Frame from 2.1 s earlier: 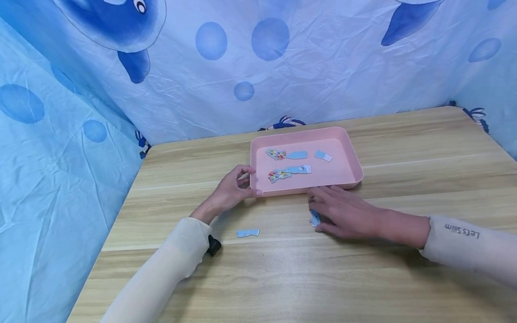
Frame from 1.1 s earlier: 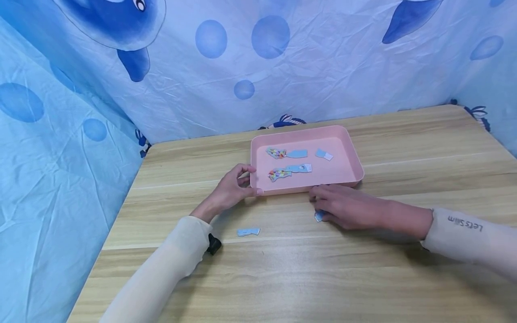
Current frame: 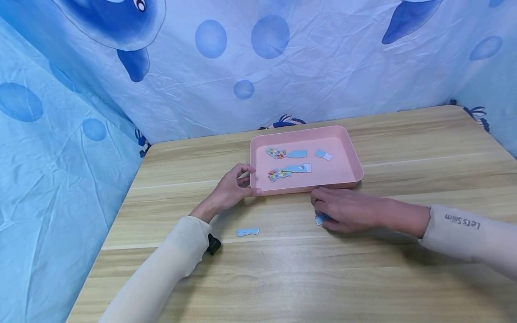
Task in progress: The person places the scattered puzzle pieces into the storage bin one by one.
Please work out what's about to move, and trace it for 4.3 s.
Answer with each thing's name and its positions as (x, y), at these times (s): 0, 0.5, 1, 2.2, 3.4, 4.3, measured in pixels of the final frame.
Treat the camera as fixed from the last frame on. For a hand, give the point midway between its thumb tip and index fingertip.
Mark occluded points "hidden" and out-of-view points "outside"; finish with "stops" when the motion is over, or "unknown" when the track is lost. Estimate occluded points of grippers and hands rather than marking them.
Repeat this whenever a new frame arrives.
small curved blue puzzle piece: (320, 219) (320, 224) (321, 226) (320, 214) (320, 160) (322, 162)
right hand: (318, 223) (318, 226) (315, 226) (316, 219) (314, 166) (318, 166)

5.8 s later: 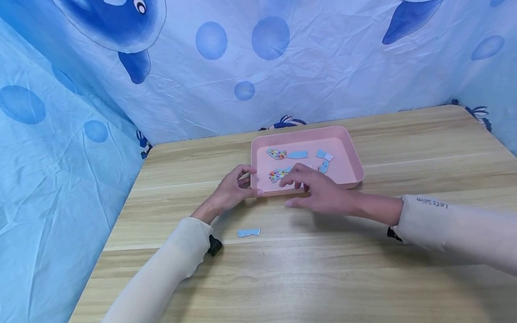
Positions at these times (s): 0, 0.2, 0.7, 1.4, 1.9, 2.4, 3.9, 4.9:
long light blue puzzle strip: (249, 233) (249, 233) (249, 233) (249, 233) (248, 239) (253, 242) (283, 156) (288, 161)
right hand: (278, 196) (271, 203) (252, 226) (247, 239) (252, 239) (255, 241) (289, 156) (292, 159)

